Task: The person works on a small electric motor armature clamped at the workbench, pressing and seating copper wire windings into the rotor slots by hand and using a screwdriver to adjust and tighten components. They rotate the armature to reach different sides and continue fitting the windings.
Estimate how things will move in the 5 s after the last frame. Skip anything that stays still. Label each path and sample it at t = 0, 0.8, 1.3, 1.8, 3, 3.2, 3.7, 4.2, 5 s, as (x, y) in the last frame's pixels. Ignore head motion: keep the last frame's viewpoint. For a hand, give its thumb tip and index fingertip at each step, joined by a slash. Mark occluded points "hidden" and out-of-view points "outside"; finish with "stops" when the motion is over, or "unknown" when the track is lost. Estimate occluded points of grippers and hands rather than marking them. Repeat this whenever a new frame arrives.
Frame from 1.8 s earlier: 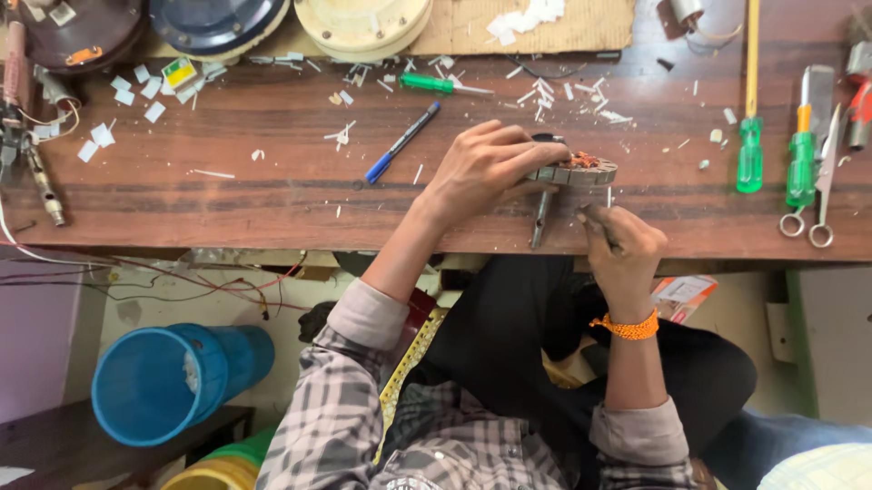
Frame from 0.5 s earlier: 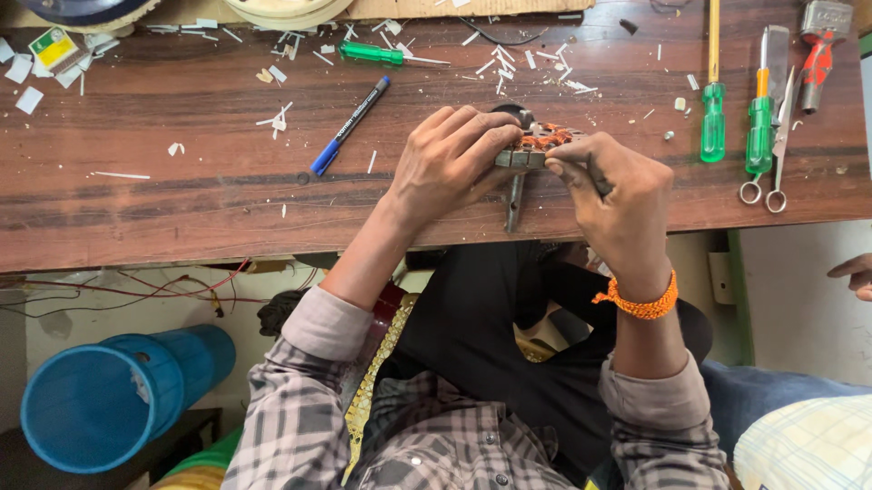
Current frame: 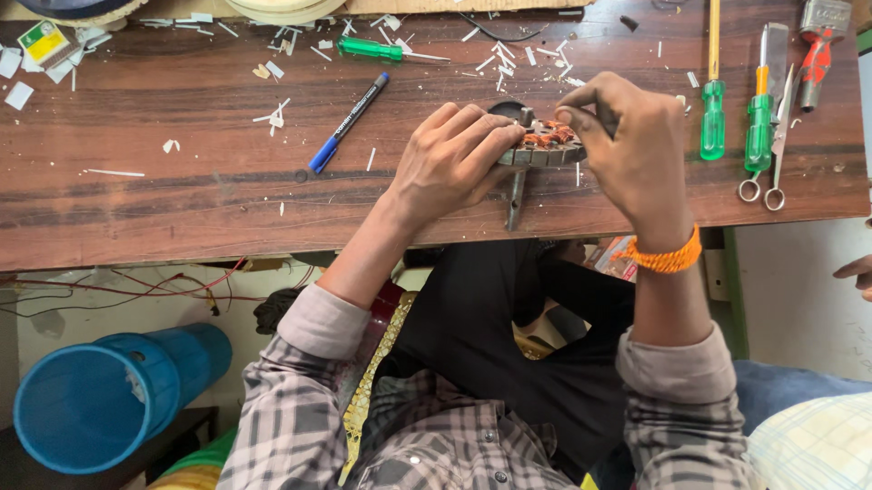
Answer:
motor armature with copper windings and shaft: (535, 151) (535, 151) (510, 151) (526, 135) (529, 136) (529, 136) (527, 138) (522, 137) (512, 131)
small dark winding tool: (605, 118) (581, 143) (564, 160) (588, 184) (598, 191) (605, 169) (581, 94) (582, 88) (520, 207)
left hand: (515, 166)/(515, 127) (543, 121)/(521, 98) (515, 134)/(530, 117) (511, 125)/(527, 110) (511, 157)/(521, 116) (511, 157)/(519, 122) (523, 169)/(520, 122) (523, 104)/(525, 90) (492, 130)/(497, 115)
right hand: (561, 105)/(563, 102) (531, 93)/(559, 86) (520, 161)/(532, 143) (550, 163)/(567, 152) (568, 179)/(572, 171) (567, 156)/(575, 150) (538, 92)/(546, 85) (532, 85)/(557, 74) (506, 195)/(506, 190)

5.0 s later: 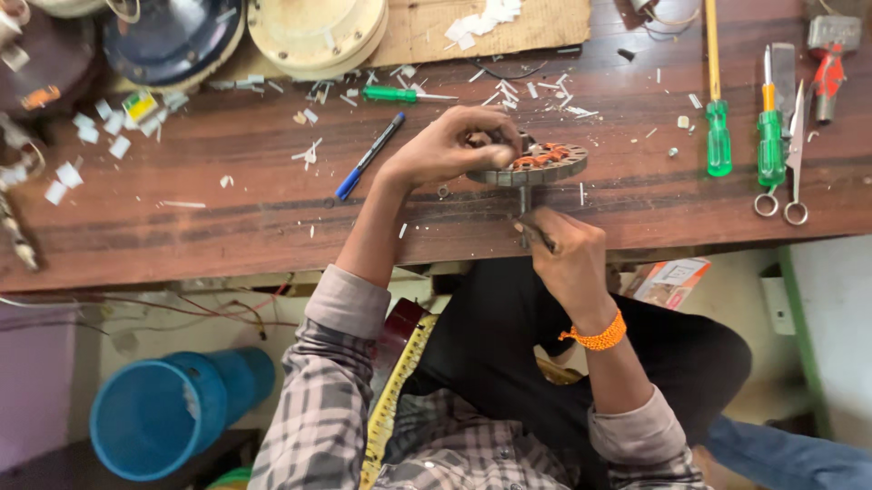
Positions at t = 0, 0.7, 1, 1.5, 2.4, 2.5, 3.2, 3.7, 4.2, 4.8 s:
motor armature with copper windings and shaft: (529, 166) (518, 167) (518, 160) (511, 159) (522, 167) (528, 170) (539, 169) (535, 173) (507, 173) (531, 164)
small dark winding tool: (540, 235) (563, 241) (566, 226) (544, 235) (580, 250) (600, 244) (613, 132) (574, 112) (553, 181) (521, 213)
left hand: (509, 165)/(514, 152) (508, 194)/(525, 148) (508, 188)/(528, 128) (503, 193)/(525, 138) (522, 199)/(536, 146) (526, 195)/(535, 138) (531, 188)/(527, 154) (542, 143)/(523, 101) (522, 157)/(534, 144) (528, 155)/(541, 139)
right hand: (526, 225)/(526, 220) (538, 224)/(545, 222) (544, 212)/(543, 195) (536, 223)/(538, 209) (555, 233)/(560, 228) (570, 228)/(573, 221) (570, 123)/(573, 121) (533, 113)/(549, 104) (513, 171)/(526, 161) (514, 204)/(520, 200)

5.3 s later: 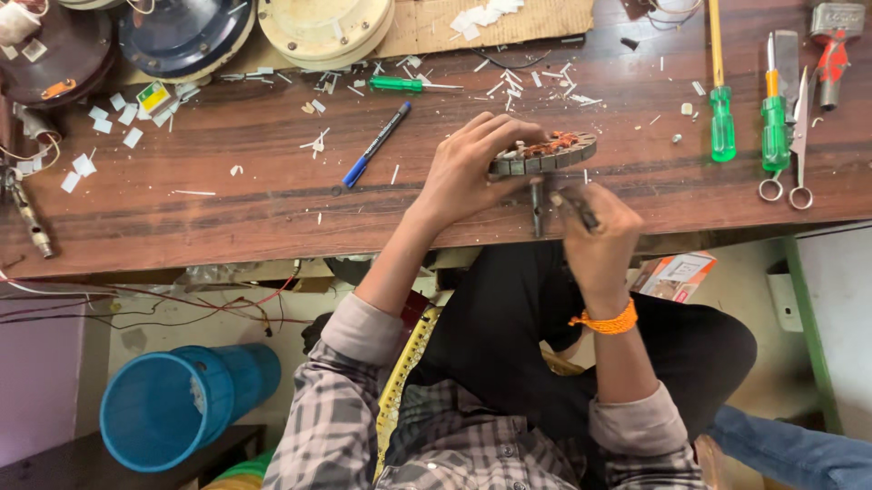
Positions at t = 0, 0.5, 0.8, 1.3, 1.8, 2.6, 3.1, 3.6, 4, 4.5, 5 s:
motor armature with copper windings and shaft: (542, 155) (544, 158) (543, 158) (545, 160) (515, 165) (549, 155) (544, 155) (543, 160) (550, 160) (547, 165) (556, 161)
small dark winding tool: (582, 212) (612, 180) (602, 132) (581, 153) (559, 174) (573, 216) (646, 191) (598, 130) (622, 135) (581, 118) (590, 101)
left hand: (539, 179)/(543, 134) (533, 177)/(537, 142) (537, 176)/(539, 142) (552, 131)/(538, 104) (524, 153)/(533, 142) (550, 196)/(547, 131) (527, 176)/(539, 138) (543, 179)/(546, 137) (547, 178)/(541, 147) (542, 180)/(537, 149) (555, 137)/(538, 110)
right hand: (562, 198)/(565, 192) (575, 167)/(582, 157) (567, 128)/(573, 122) (544, 119)/(560, 106) (525, 171)/(534, 158) (550, 200)/(563, 209) (603, 179)/(608, 169) (560, 124)/(557, 117) (582, 128)/(580, 121) (547, 117)/(555, 111) (544, 107)/(571, 98)

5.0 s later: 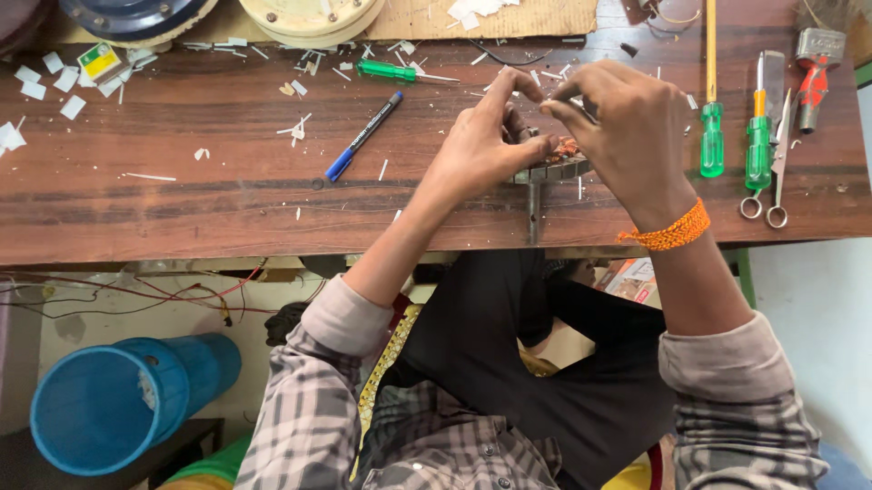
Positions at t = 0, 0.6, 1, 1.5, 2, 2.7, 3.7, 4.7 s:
motor armature with copper windings and shaft: (548, 165) (534, 159) (540, 158) (537, 157) (544, 162) (545, 163) (516, 166) (538, 159)
small dark winding tool: (589, 108) (545, 212) (539, 222) (597, 203) (592, 190) (594, 143) (566, 180) (609, 210)
left hand: (549, 140)/(532, 110) (529, 149)/(541, 136) (528, 199)/(549, 125) (528, 180)/(535, 142) (531, 183)/(534, 142) (538, 184)/(531, 145) (526, 146)/(537, 135) (528, 179)/(535, 141)
right hand: (541, 109)/(569, 102) (517, 205)/(530, 200) (530, 210)/(535, 210) (566, 191)/(570, 179) (563, 170)/(572, 157) (562, 131)/(575, 126) (528, 178)/(543, 166) (572, 196)/(583, 190)

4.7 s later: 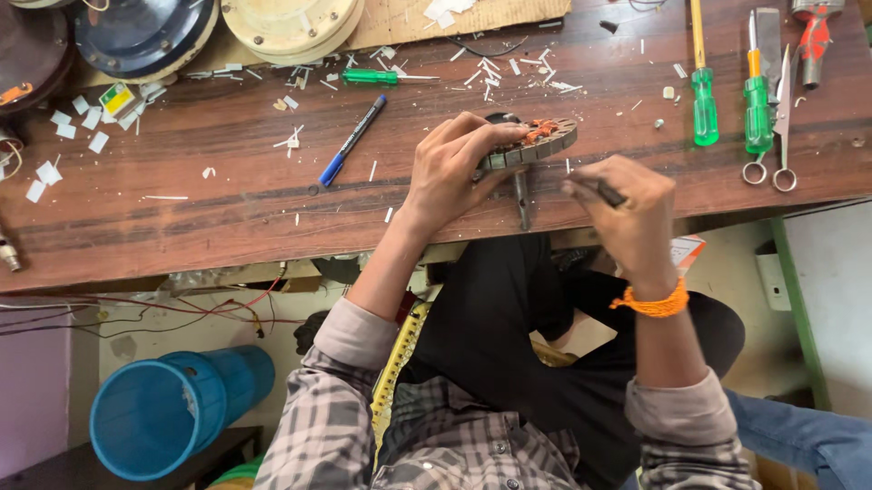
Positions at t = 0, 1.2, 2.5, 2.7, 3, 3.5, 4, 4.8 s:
motor armature with copper windings and shaft: (526, 147) (535, 151) (518, 149) (508, 152) (499, 154) (483, 162) (475, 160) (476, 167)
small dark winding tool: (604, 191) hidden (555, 199) (544, 190) (542, 193) hidden hidden hidden
left hand: (520, 168)/(520, 129) (537, 121)/(517, 86) (506, 171)/(529, 132) (493, 171)/(517, 134) (489, 169)/(505, 131) (475, 178)/(479, 102) (468, 187)/(467, 118) (463, 187)/(454, 113)
right hand: (566, 180)/(575, 173) (525, 108)/(541, 94) (528, 188)/(532, 175) (523, 180)/(537, 165) (523, 177)/(528, 168) (514, 207)/(507, 184) (508, 203)/(497, 183) (509, 205)/(498, 184)

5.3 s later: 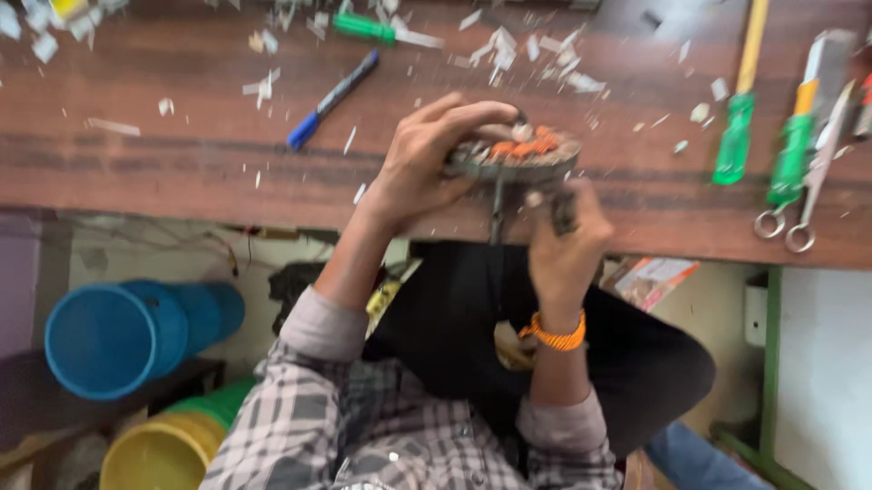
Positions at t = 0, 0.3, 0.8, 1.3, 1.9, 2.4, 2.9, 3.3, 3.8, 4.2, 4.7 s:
motor armature with copper windings and shaft: (514, 155) (536, 159) (549, 159) (554, 157) (550, 155) (532, 149) (536, 151) (540, 152) (542, 155) (545, 158) (513, 152)
small dark winding tool: (563, 212) (593, 222) (628, 216) (642, 147) (615, 89) (534, 215) (593, 220) (608, 215) (610, 126) (599, 100) (553, 178)
left hand: (482, 168)/(504, 116) (502, 178)/(529, 132) (529, 180)/(538, 136) (531, 187)/(539, 142) (554, 127)/(549, 105) (519, 140)/(534, 125) (531, 174)/(543, 127) (523, 173)/(528, 135) (530, 177)/(535, 137) (559, 122)/(547, 95) (530, 140)/(548, 127)
right hand: (534, 192)/(552, 192) (558, 206)/(562, 204) (578, 180)/(582, 181) (589, 122)/(588, 109) (558, 83)/(578, 73) (501, 201)/(516, 198) (569, 198)/(577, 196) (573, 187)/(576, 176) (567, 111)/(569, 102) (549, 105)/(574, 94) (510, 178)/(522, 162)

